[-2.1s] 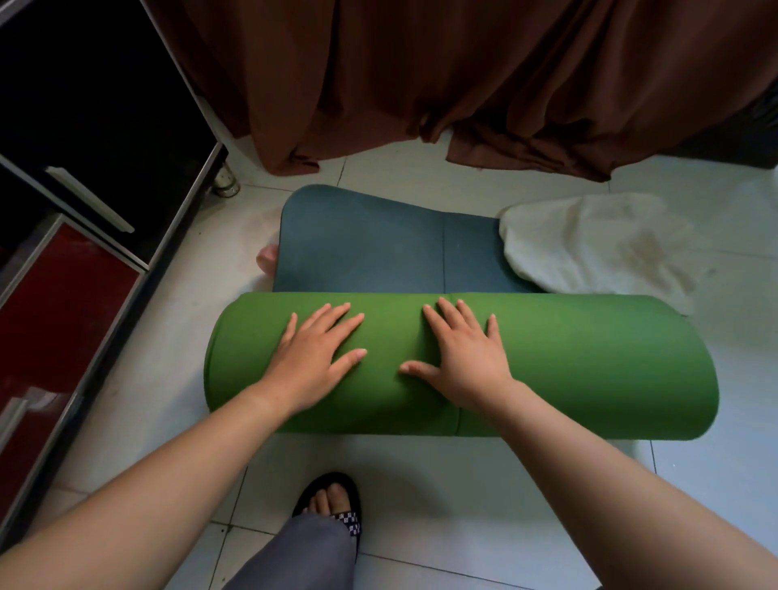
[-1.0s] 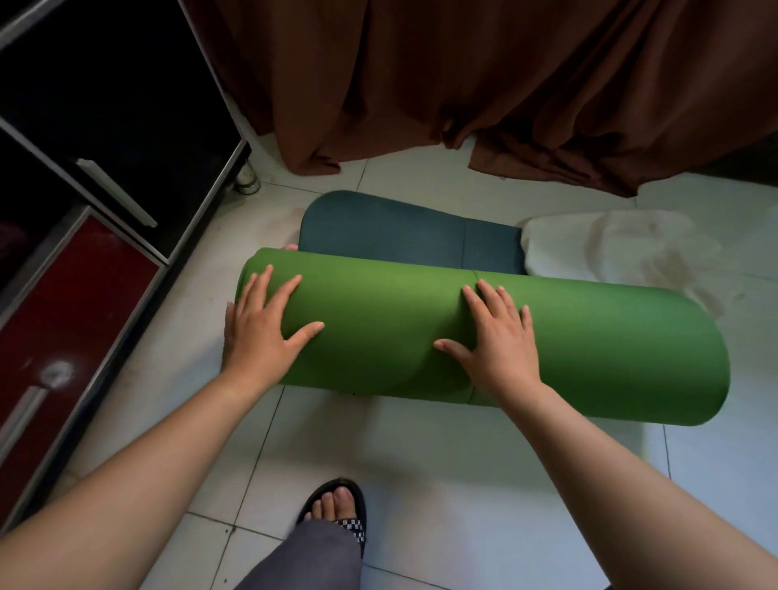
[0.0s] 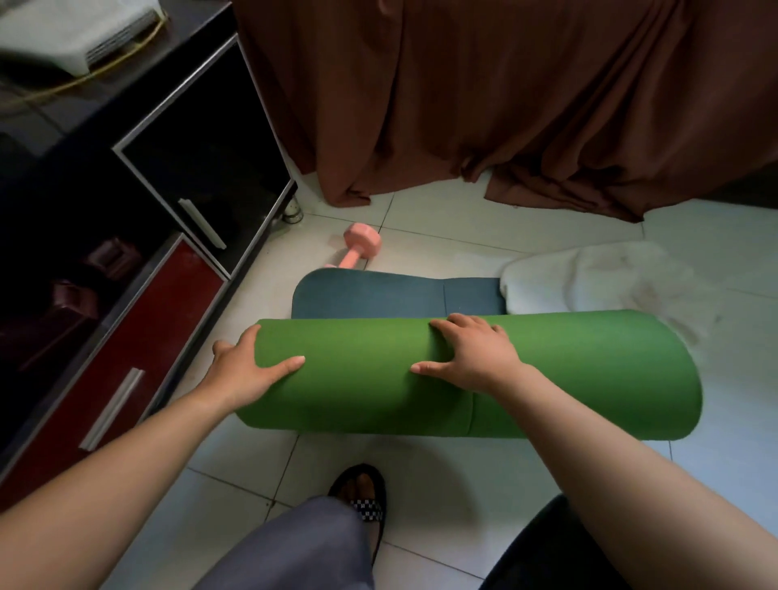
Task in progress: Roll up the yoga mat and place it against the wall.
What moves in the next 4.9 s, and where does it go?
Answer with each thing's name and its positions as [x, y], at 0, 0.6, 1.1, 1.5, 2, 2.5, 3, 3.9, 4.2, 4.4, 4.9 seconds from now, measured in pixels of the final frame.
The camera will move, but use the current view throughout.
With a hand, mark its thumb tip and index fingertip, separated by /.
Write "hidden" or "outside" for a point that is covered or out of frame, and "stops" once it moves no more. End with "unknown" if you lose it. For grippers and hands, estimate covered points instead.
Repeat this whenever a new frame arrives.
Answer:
green yoga mat: [468, 371] [455, 354] [445, 343] [445, 346] [447, 349] [449, 359] [451, 369] [441, 331] [442, 330] [438, 322] [442, 314]
white towel: [602, 282] [602, 282] [598, 265] [610, 274] [593, 230] [498, 217] stops
left hand: [302, 357]/[259, 321] [421, 325]/[421, 302] [463, 310]/[468, 288] [467, 314]/[472, 292] [472, 324]/[474, 299] [472, 328]/[468, 300] [446, 326]/[450, 306] [386, 327]/[398, 292] [386, 314]/[399, 283] [382, 298]/[388, 268] [300, 301]/[264, 280]
right hand: [410, 364]/[431, 317] [435, 325]/[450, 300] [498, 287]/[514, 273] [518, 278]/[525, 285] [580, 129]/[589, 134] [473, 247]/[485, 239] [460, 304]/[467, 291] [434, 290]/[443, 283] [416, 326]/[433, 300] [418, 305]/[432, 277] [417, 289]/[431, 268]

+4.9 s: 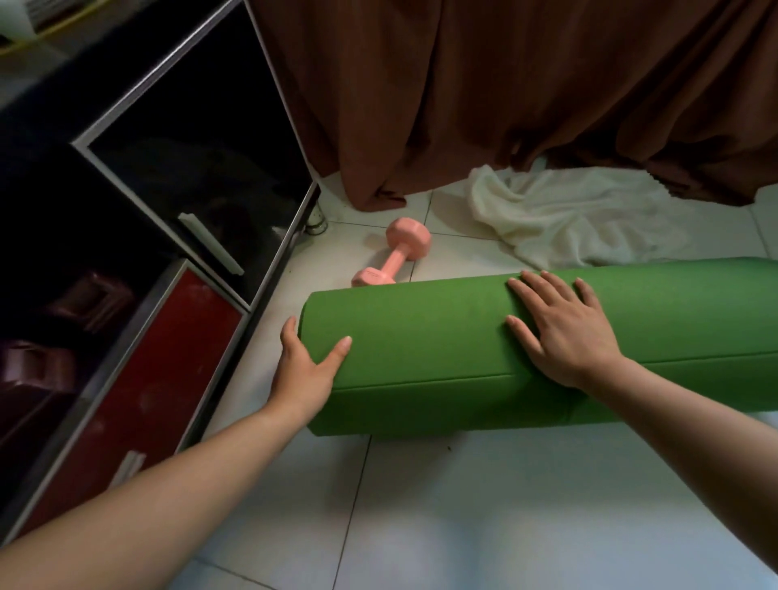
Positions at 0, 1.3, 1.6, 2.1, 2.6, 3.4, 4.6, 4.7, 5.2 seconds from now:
green yoga mat: [547, 348] [378, 316] outside hidden hidden hidden hidden hidden hidden

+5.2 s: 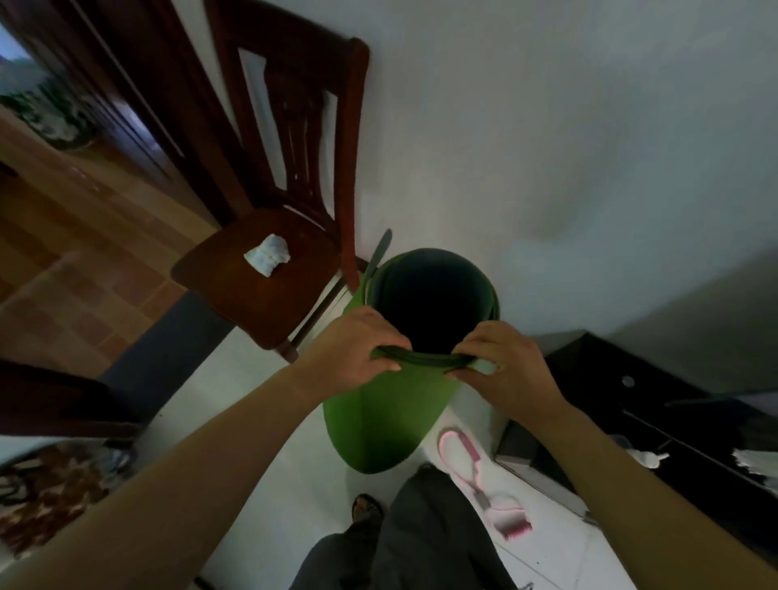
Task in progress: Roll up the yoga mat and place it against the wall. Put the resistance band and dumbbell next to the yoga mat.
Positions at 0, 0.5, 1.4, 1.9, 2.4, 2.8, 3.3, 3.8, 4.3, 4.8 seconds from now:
green yoga mat: [407, 362] [427, 330] [382, 281] [381, 272] [378, 268] [370, 263] stops
left hand: [399, 362]/[409, 345] [417, 289]/[426, 280] [360, 240]/[365, 233] [362, 233]/[370, 217] [372, 234]/[381, 223] [406, 271]/[419, 262] [484, 424]/[501, 418] [498, 520]/[512, 514] [478, 481]/[487, 478] [463, 455]/[475, 454]
right hand: [450, 377]/[454, 356] [450, 308]/[456, 296] [385, 251]/[390, 243] [380, 241]/[392, 227] [388, 244]/[399, 237] [418, 290]/[433, 283] [488, 447]/[504, 443] [500, 547]/[514, 545] [477, 504]/[489, 503] [474, 495]/[479, 494]

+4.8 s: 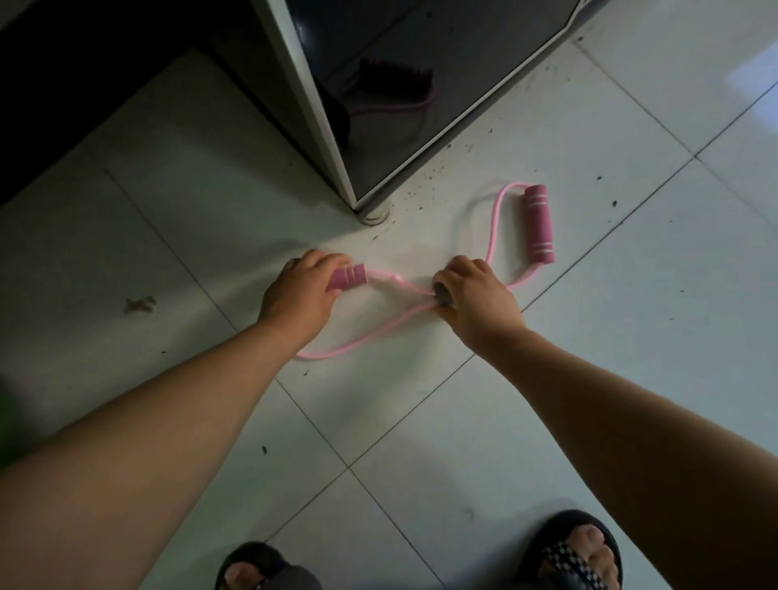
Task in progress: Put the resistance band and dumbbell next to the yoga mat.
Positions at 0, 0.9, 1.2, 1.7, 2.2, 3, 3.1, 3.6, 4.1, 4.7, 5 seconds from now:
pink resistance band: [440, 292] [152, 323] outside outside outside hidden hidden hidden hidden hidden hidden

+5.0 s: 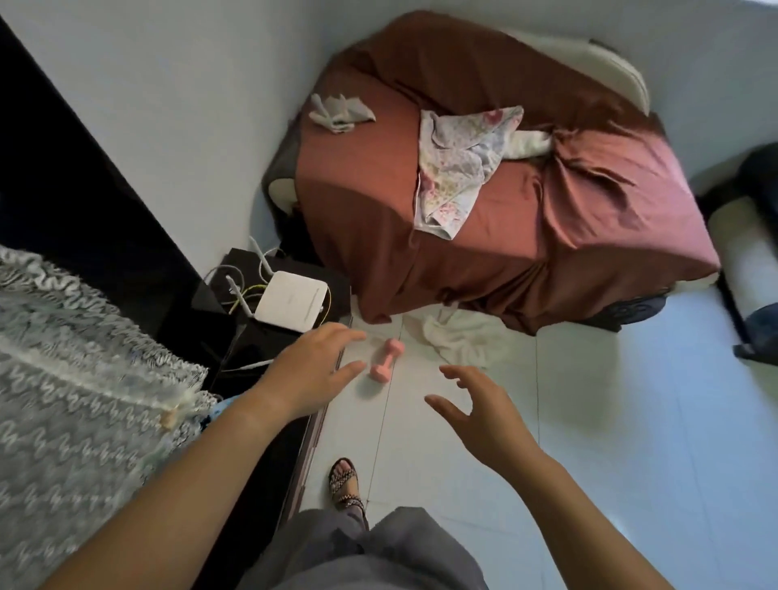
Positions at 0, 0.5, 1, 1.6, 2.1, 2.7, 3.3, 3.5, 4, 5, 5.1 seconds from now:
pink dumbbell: [388, 360] [388, 360] [388, 360] [388, 361] [389, 368] [409, 336] [405, 280] [403, 263] [367, 315] outside outside
left hand: [366, 359]/[368, 329] [381, 274]/[380, 257] [399, 283]/[396, 274] [389, 358]/[380, 352] [389, 380]/[381, 361] [396, 341]/[395, 312] [391, 255]/[380, 248] [396, 243]/[378, 235] [360, 307]/[335, 294] outside outside
right hand: [425, 396]/[437, 365] [414, 288]/[419, 276] [416, 293]/[417, 286] [399, 355]/[386, 336] [402, 354]/[386, 345] [426, 327]/[414, 308] [432, 273]/[416, 245] [435, 257]/[416, 226] [409, 308]/[372, 269] outside outside

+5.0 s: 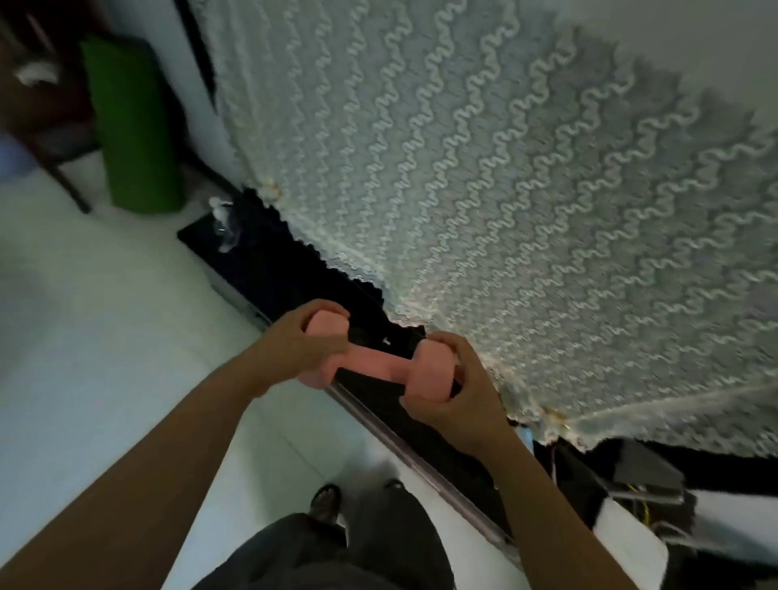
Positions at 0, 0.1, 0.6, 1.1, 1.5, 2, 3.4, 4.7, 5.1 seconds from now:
pink dumbbell: [376, 362] [346, 347] [239, 315] [37, 233] outside outside [41, 32] [210, 219] [199, 215]
left hand: [353, 345]/[356, 316] [321, 325]/[320, 300] [195, 288]/[180, 276] outside outside outside [49, 17]/[61, 21] [209, 213]/[217, 208] [202, 205]/[212, 198]
right hand: [403, 405]/[426, 341] [375, 384]/[391, 323] [281, 335]/[274, 280] [70, 239]/[75, 199] outside outside [35, 46]/[78, 51] [209, 225]/[224, 222] [204, 218]/[223, 218]

